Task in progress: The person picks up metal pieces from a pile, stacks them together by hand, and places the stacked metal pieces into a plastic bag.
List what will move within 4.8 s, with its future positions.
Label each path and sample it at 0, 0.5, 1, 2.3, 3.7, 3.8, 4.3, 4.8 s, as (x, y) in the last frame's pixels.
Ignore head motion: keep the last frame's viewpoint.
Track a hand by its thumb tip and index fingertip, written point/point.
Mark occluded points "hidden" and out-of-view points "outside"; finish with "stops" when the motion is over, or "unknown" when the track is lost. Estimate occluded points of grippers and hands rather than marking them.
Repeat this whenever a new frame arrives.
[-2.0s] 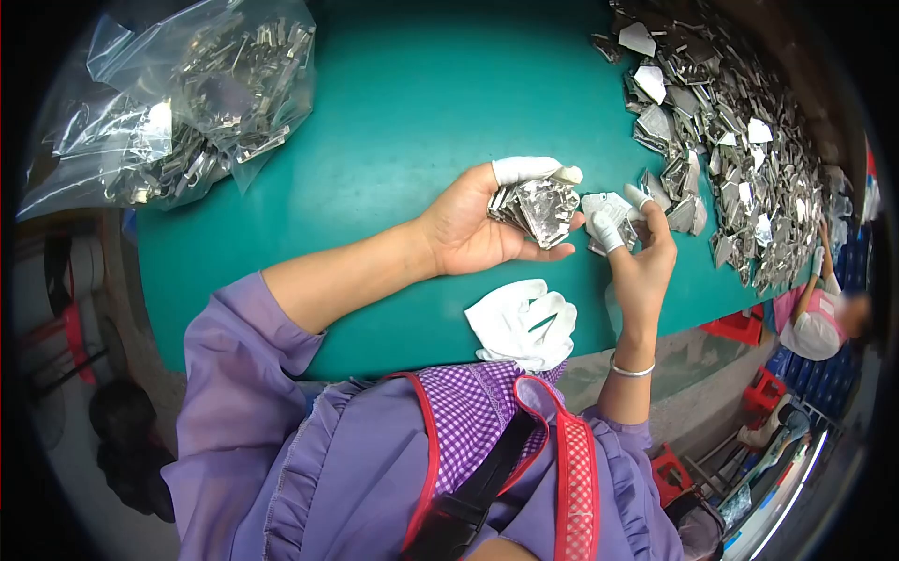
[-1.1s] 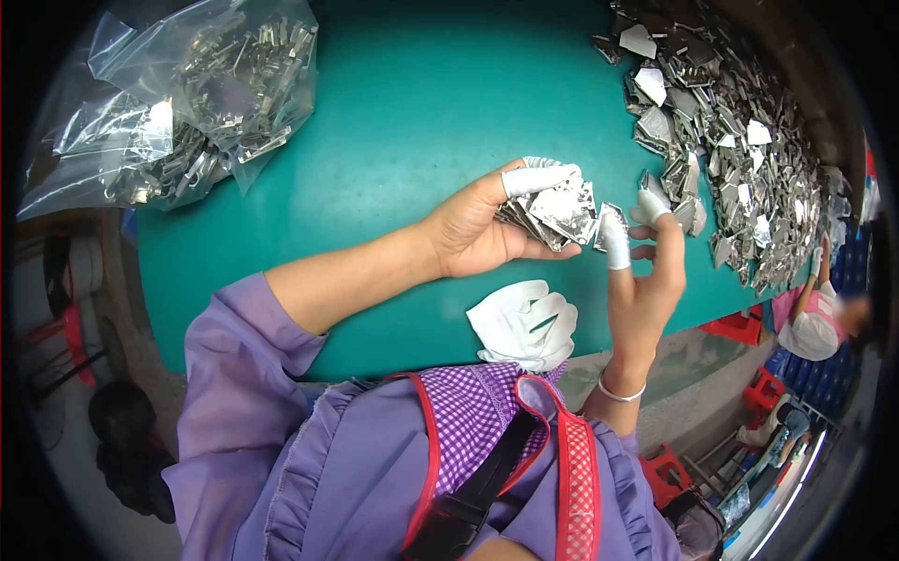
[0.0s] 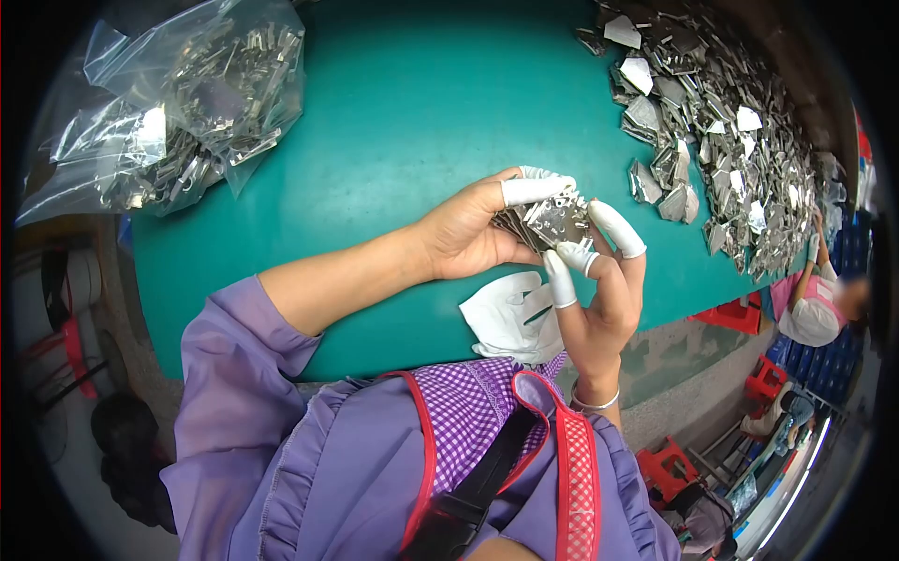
stack of metal pieces: (544, 222) (552, 230) (558, 235) (571, 265) (560, 255) (560, 253) (572, 288) (552, 82)
left hand: (541, 182)/(560, 182) (549, 187)/(576, 185) (589, 275)/(574, 162) (578, 215)/(565, 194) (570, 316)/(582, 263) (567, 316)/(575, 260) (556, 300)/(612, 260) unknown
right hand: (553, 258)/(571, 249) (542, 265)/(583, 237) (525, 261)/(566, 198) (519, 272)/(578, 212) (514, 280)/(570, 195) (506, 300)/(590, 184) (531, 304)/(546, 250) (536, 138)/(514, 46)

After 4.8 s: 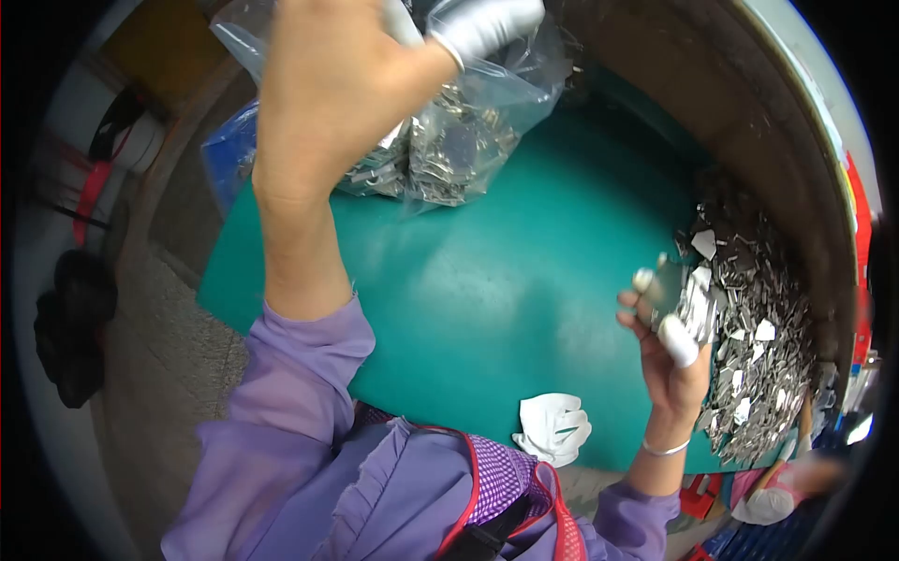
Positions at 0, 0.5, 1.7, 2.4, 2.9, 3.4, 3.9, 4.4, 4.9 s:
stack of metal pieces: (680, 297) (555, 67) hidden hidden hidden hidden hidden hidden hidden
clear plastic bag of metal pieces: (475, 123) (466, 128) (538, 109) (491, 96) stops
pile of metal pieces: (751, 330) (751, 330) (751, 330) (755, 336) (764, 334) (730, 300) (724, 312) (749, 329) (722, 316)
left hand: (474, 41)/outside (420, 74)/(458, 52) (498, 32)/(485, 39) (512, 0)/outside (687, 261)/(683, 217) (679, 250)/(677, 218) unknown
right hand: (667, 325)/(666, 262) (523, 29)/(549, 25) (673, 137)/(689, 120) (741, 297)/(754, 304) (712, 309)/(734, 287) (763, 220)/(770, 211) (754, 241)/(761, 237) (727, 275)/(738, 262) (790, 278)/(802, 291)

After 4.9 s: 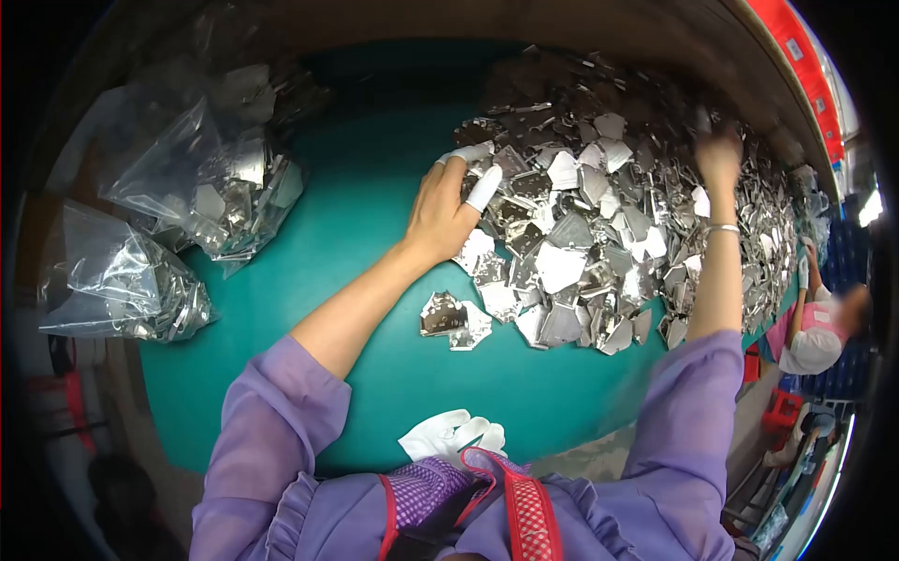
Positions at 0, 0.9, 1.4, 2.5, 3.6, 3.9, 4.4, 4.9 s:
stack of metal pieces: hidden hidden hidden (423, 363) (409, 394) (425, 410) (408, 399) (410, 387)
pile of metal pieces: (625, 210) (633, 243) (598, 254) stops
flat metal piece: hidden hidden (550, 342) (488, 378) (413, 397) hidden hidden hidden
flat metal piece: hidden hidden hidden (549, 357) (549, 357) (549, 357) (550, 358) (463, 392)
left hand: (494, 177)/(479, 155) (494, 191)/(476, 181) (459, 346)/(464, 283) (411, 361)/(429, 333) (402, 354)/(448, 373) (409, 363)/(453, 383) (405, 346)/(440, 392) (395, 345)/(437, 349)
right hand: (698, 113)/(725, 119) (590, 244)/(607, 205) (543, 367)/(556, 340) (510, 389)/(511, 366) (416, 412)/(424, 389) (418, 425)/(431, 373) (542, 372)/(558, 352) (474, 379)/(479, 368)

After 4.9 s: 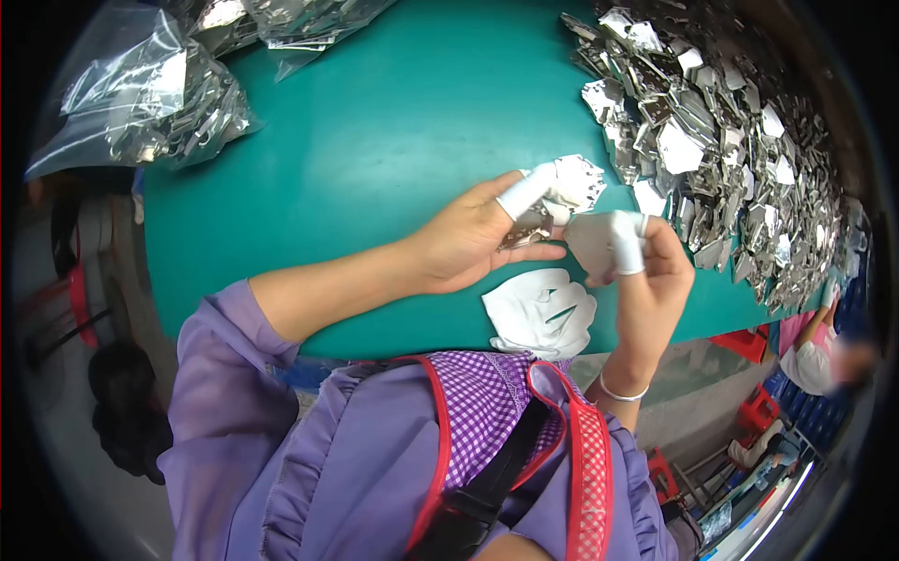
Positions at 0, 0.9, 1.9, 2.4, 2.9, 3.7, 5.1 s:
stack of metal pieces: (527, 226) (528, 241) (521, 230) (520, 238) (526, 245) (533, 242) (538, 252)
flat metal piece: (579, 182) (623, 213) hidden hidden hidden hidden hidden
flat metal piece: hidden hidden hidden (661, 224) (630, 217) (618, 235) (612, 253)
left hand: (528, 165)/(563, 187) (542, 178)/(578, 231) (535, 173)/(563, 212) (541, 184)/(561, 221) (539, 183)/(575, 230) (541, 200)/(571, 214) (548, 205)/(562, 199)
right hand: (616, 228)/(616, 219) (644, 240)/(630, 221) (661, 223)/(692, 203) (673, 221)/(685, 213) (654, 232)/(658, 232) (631, 240)/(634, 234) (510, 288)/(560, 269)

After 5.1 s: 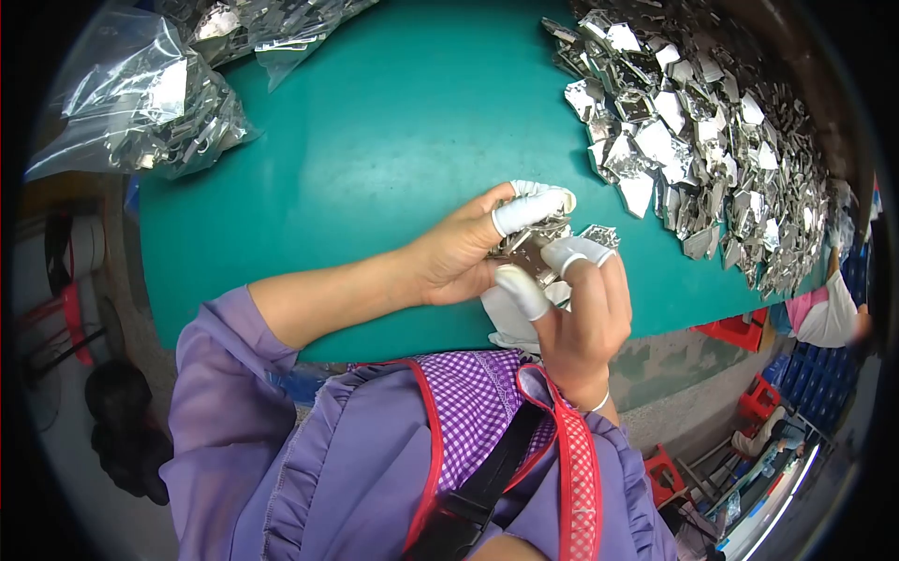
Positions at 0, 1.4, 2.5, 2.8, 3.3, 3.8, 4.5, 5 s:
stack of metal pieces: (531, 243) (541, 261) (548, 255) (547, 244) (548, 210) (605, 175) hidden hidden
clear plastic bag of metal pieces: (298, 21) (298, 21) (298, 21) (298, 21) (298, 21) outside outside outside
left hand: (538, 197)/(551, 193) (562, 245)/(554, 188) (573, 305)/(577, 230) (564, 291)/(582, 173) (430, 5)/outside outside outside unknown
right hand: (506, 279)/(553, 256) (517, 279)/(550, 213) (507, 291)/(549, 209) (615, 318)/(616, 178) (588, 251)/(548, 144) (650, 203)/(599, 133) unknown

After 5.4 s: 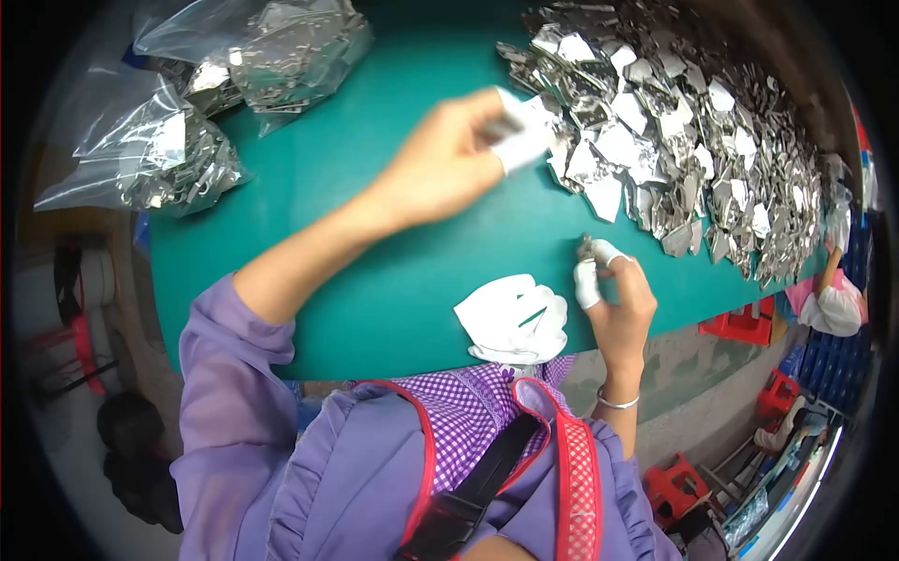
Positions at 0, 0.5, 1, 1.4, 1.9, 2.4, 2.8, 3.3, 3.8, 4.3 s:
stack of metal pieces: hidden (562, 226) (516, 230) (521, 231) (540, 241) (526, 241) (532, 245) (529, 241) (534, 244) (530, 235)
flat metal piece: hidden hidden hidden hidden hidden (606, 204) (591, 219) hidden hidden hidden
flat metal piece: hidden hidden hidden hidden hidden hidden hidden (617, 173) (580, 223) hidden
left hand: (536, 149)/(538, 137) (545, 198)/(563, 209) (528, 178)/(565, 201) (520, 178)/(558, 209) (537, 188)/(575, 214) (533, 195)/(567, 220) (534, 188)/(572, 221) (531, 190)/(565, 216) (535, 188)/(575, 218) (526, 177)/(570, 214)
right hand: (581, 272)/(601, 249) (623, 218)/(638, 203) (597, 236)/(618, 219) (624, 190)/(611, 155) (598, 244)/(602, 234) (626, 221)/(621, 206) (613, 247)/(611, 227) (623, 192)/(631, 174) (615, 258)/(624, 223) (584, 178)/(598, 156)

